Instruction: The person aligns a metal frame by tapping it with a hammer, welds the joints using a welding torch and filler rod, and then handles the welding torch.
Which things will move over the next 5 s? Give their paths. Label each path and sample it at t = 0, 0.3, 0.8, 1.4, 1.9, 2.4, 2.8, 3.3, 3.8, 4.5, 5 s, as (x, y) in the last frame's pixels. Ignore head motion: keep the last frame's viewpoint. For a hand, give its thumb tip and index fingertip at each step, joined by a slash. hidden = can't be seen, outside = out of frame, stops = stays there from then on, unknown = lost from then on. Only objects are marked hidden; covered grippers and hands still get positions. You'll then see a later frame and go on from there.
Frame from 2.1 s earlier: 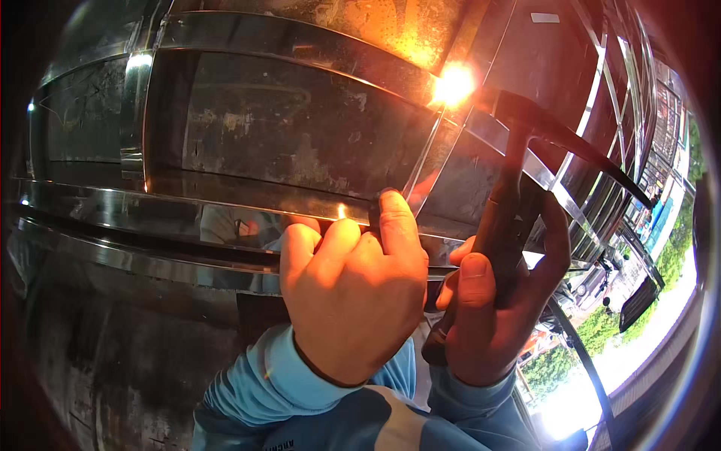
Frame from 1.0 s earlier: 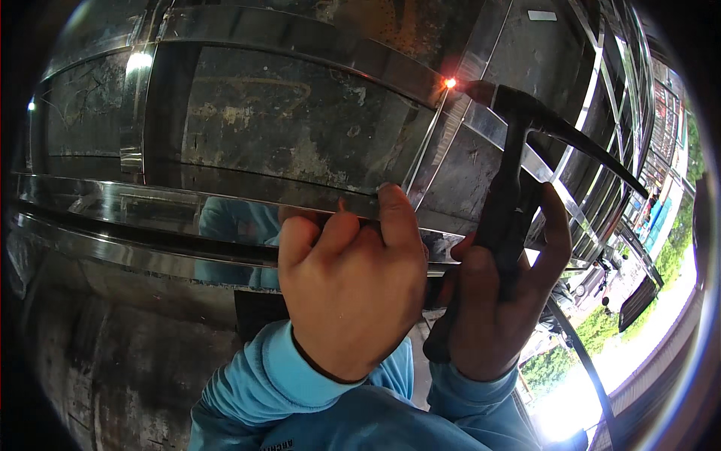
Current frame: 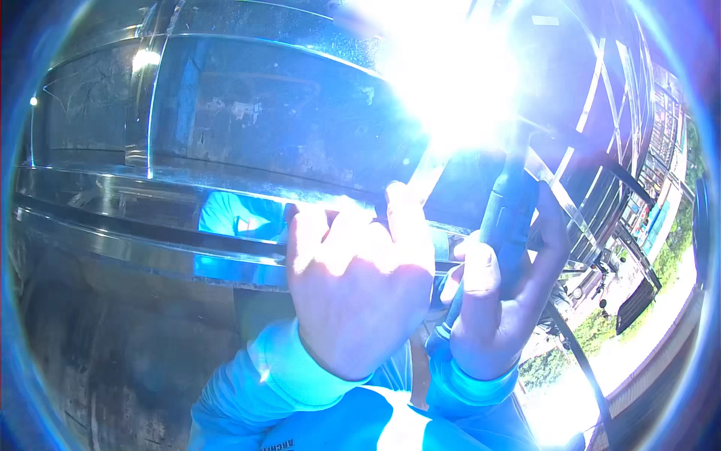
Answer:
left hand: (402, 237)/(392, 190) (399, 234)/(394, 195) (394, 237)/(389, 195) (387, 237)/(382, 197) (409, 242)/(385, 194) (384, 231)/(398, 169) (381, 236)/(406, 171) (386, 240)/(400, 180) (383, 236)/(405, 174) (390, 229)/(410, 173) (392, 235)/(405, 180)
right hand: (486, 249)/(546, 189) (482, 250)/(541, 197) (476, 254)/(534, 200) (476, 254)/(542, 200) (475, 257)/(536, 200) (478, 251)/(542, 197) (479, 255)/(539, 197) (476, 251)/(541, 199) (478, 252)/(541, 196) (481, 253)/(543, 200) (476, 254)/(540, 203)

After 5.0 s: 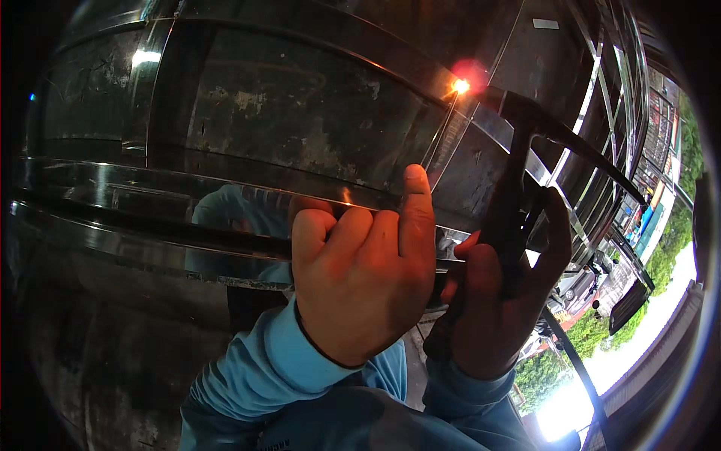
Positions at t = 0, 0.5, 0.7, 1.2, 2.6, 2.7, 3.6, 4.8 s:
left hand: (395, 230)/(409, 172) (400, 231)/(420, 171) (393, 232)/(409, 171) (407, 241)/(419, 197) (386, 230)/(407, 168) (389, 233)/(409, 172) (415, 232)/(420, 176) (396, 232)/(410, 167)
right hand: (482, 249)/(544, 199) (484, 244)/(550, 188) (477, 254)/(539, 198) (490, 248)/(558, 185) (479, 256)/(542, 200) (478, 258)/(541, 200) (488, 250)/(545, 190) (480, 253)/(540, 202)

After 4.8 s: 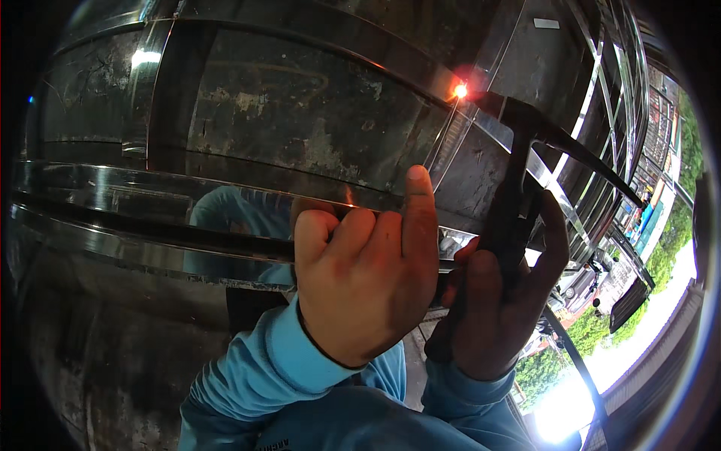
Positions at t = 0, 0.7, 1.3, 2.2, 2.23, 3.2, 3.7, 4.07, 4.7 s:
black TIG welding torch: (511, 205) (499, 210) (498, 211) (498, 212) (498, 212) (495, 240) (508, 237) (499, 221) (496, 218)
left hand: (400, 234)/(414, 171) (393, 232)/(414, 172) (397, 230)/(406, 175) (392, 230)/(410, 173) (390, 229)/(412, 171) (387, 225)/(409, 168) (399, 228)/(418, 166) (399, 235)/(415, 167) (405, 229)/(406, 173)
right hand: (483, 254)/(541, 203) (475, 258)/(529, 202) (477, 255)/(531, 201) (475, 260)/(532, 205) (475, 261)/(532, 205) (473, 285)/(530, 227) (486, 270)/(538, 224) (485, 257)/(532, 209) (472, 260)/(528, 209)

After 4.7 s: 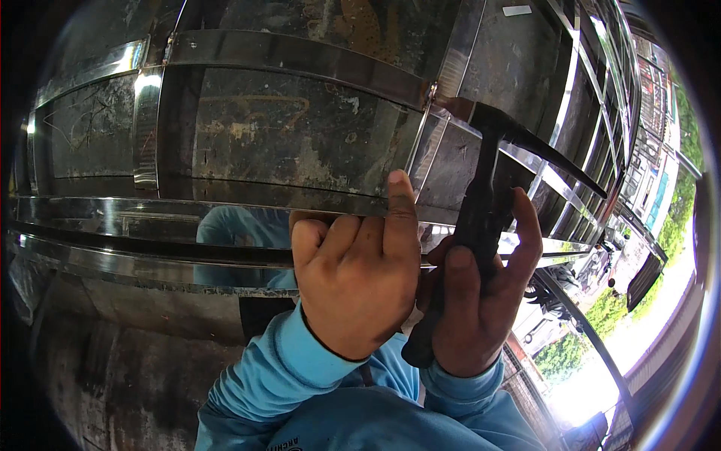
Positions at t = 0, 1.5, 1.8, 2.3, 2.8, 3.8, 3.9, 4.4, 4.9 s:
left hand: (397, 229)/(392, 178) (403, 232)/(398, 178) (419, 239)/(408, 188) (393, 236)/(394, 177) (392, 233)/(398, 173) (370, 227)/(391, 179) (368, 229)/(388, 182) (382, 227)/(400, 179) (386, 225)/(401, 179)

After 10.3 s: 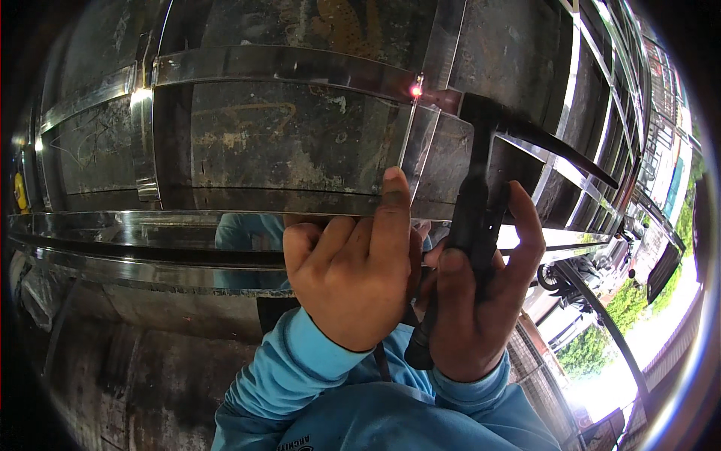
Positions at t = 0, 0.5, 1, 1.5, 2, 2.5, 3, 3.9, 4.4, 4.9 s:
left hand: (380, 220)/(392, 177) (388, 228)/(390, 175) (381, 218)/(393, 175) (383, 224)/(392, 176) (397, 226)/(393, 172) (384, 220)/(393, 176) (387, 222)/(395, 174) (386, 220)/(396, 173) (396, 218)/(391, 173) (374, 218)/(384, 174)

